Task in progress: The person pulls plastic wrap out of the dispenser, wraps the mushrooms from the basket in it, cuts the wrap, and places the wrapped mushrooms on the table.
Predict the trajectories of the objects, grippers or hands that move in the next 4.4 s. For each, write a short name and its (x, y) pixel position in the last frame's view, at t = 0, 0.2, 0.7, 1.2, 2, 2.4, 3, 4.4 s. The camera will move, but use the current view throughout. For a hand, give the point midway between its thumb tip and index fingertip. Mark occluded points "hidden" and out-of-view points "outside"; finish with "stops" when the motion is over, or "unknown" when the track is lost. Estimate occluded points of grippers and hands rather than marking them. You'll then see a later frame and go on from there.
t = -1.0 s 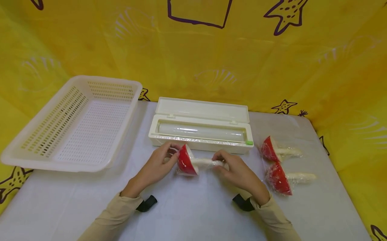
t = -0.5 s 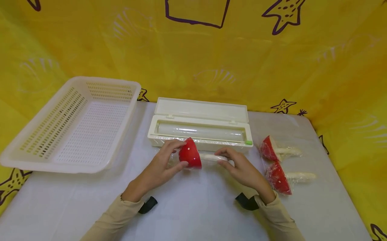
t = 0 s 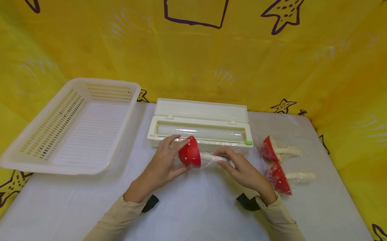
red-capped toy mushroom in plastic wrap: (196, 154) (196, 153) (198, 152) (199, 145) (199, 122) (201, 120) (202, 117) (203, 117)
left hand: (187, 156) (188, 155) (191, 153) (192, 145) (191, 121) stops
right hand: (213, 161) (213, 159) (211, 157) (212, 153) (217, 126) (219, 125) (220, 125) (223, 125)

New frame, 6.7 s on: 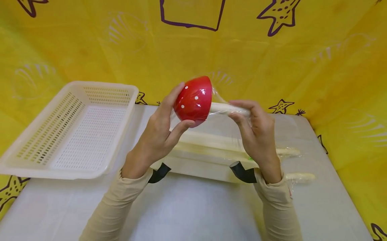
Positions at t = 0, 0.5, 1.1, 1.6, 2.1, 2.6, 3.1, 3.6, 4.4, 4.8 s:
red-capped toy mushroom in plastic wrap: (203, 103) (200, 123) (196, 159) (194, 184) (194, 203) (194, 202) (193, 204) (197, 204) stops
white plastic wrap dispenser with green slide cutter: (203, 153) (202, 152) (200, 152) (199, 152) (197, 161) stops
left hand: (186, 105) (186, 117) (182, 143) (180, 174) (188, 198) (185, 203) (186, 204) (183, 204) (195, 194) (220, 184)
right hand: (229, 108) (225, 129) (215, 167) (211, 195) (206, 211) (206, 210) (206, 211) (219, 211) (246, 203) (244, 188)

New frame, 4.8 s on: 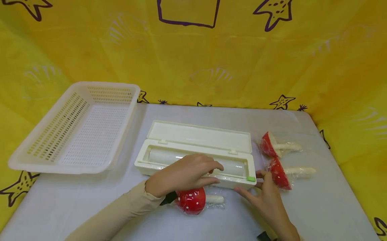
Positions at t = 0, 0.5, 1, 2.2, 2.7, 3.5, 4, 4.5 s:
left hand: (219, 178) (233, 181) (237, 182) (238, 181) (224, 181) (180, 177) (153, 172) (139, 170)

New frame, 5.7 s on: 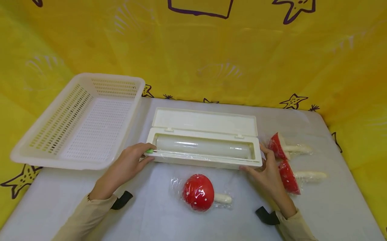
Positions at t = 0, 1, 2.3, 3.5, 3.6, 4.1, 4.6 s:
red-capped toy mushroom in plastic wrap: (203, 193) (203, 193) (204, 188) (204, 189) (205, 188) (207, 186) (208, 187)
left hand: (151, 156) (175, 170) (194, 186) (193, 190) (193, 187) (194, 182) (190, 180)
right hand: (249, 158) (238, 175) (217, 201) (214, 191) stops

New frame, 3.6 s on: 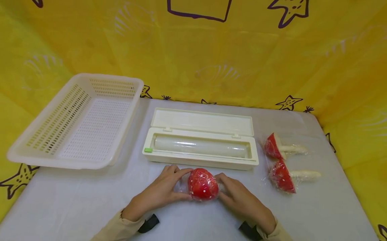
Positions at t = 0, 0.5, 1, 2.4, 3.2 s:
left hand: (191, 187) (192, 181) (188, 180) (194, 182) (187, 177)
right hand: (212, 188) (215, 187) (213, 188) (212, 192) (222, 190)

